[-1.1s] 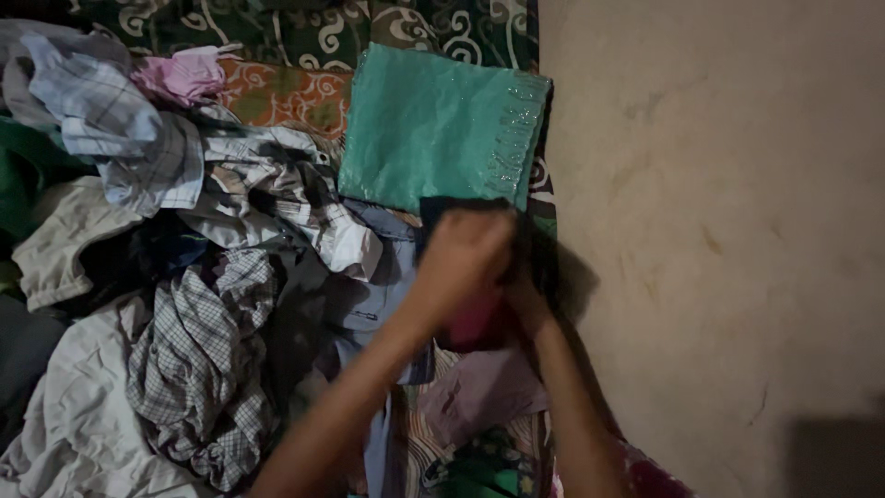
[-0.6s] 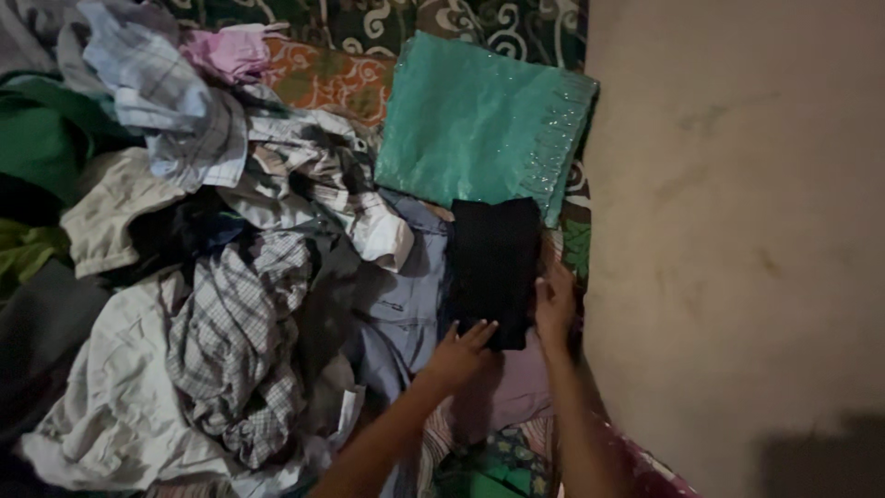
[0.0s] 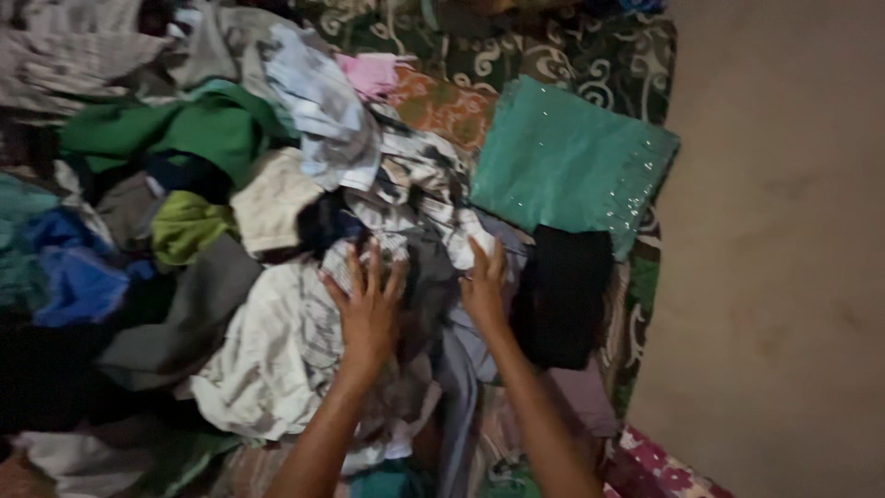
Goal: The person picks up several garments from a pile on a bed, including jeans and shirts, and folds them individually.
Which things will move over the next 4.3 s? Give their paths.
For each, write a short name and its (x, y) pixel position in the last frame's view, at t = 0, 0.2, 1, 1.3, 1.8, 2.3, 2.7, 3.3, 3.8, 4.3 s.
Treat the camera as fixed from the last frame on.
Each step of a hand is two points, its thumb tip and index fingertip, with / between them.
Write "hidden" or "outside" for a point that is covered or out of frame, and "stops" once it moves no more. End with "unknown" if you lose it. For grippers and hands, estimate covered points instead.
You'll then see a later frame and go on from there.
white shirt with grey block pattern: (422, 191) (420, 195) (329, 251) (256, 264) (152, 341) (2, 337) outside (12, 139) outside outside
left hand: (399, 302)/(399, 258) (406, 315)/(394, 262) (272, 276)/(278, 256) (162, 266)/(160, 245) outside unknown
right hand: (464, 279)/(474, 243) (472, 252)/(479, 227) (274, 367)/(278, 341) (280, 366)/(288, 330) outside/(191, 473) (117, 378)/(149, 342) (55, 143)/(62, 120) (135, 247)/(140, 230) (149, 249)/(168, 210) outside/(25, 64)

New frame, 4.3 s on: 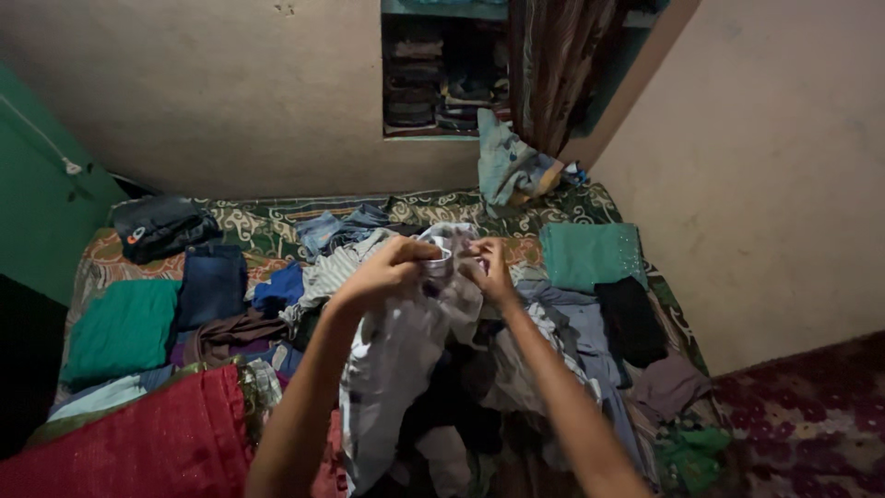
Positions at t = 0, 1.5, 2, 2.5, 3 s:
white shirt with grey block pattern: (404, 332) (475, 354) (518, 410) (477, 469) outside
left hand: (413, 274)/(441, 268) (431, 372)/(425, 360) (478, 440)/(477, 426) outside outside
right hand: (458, 269)/(473, 243) (549, 337)/(547, 325) (661, 427)/(655, 417) outside outside

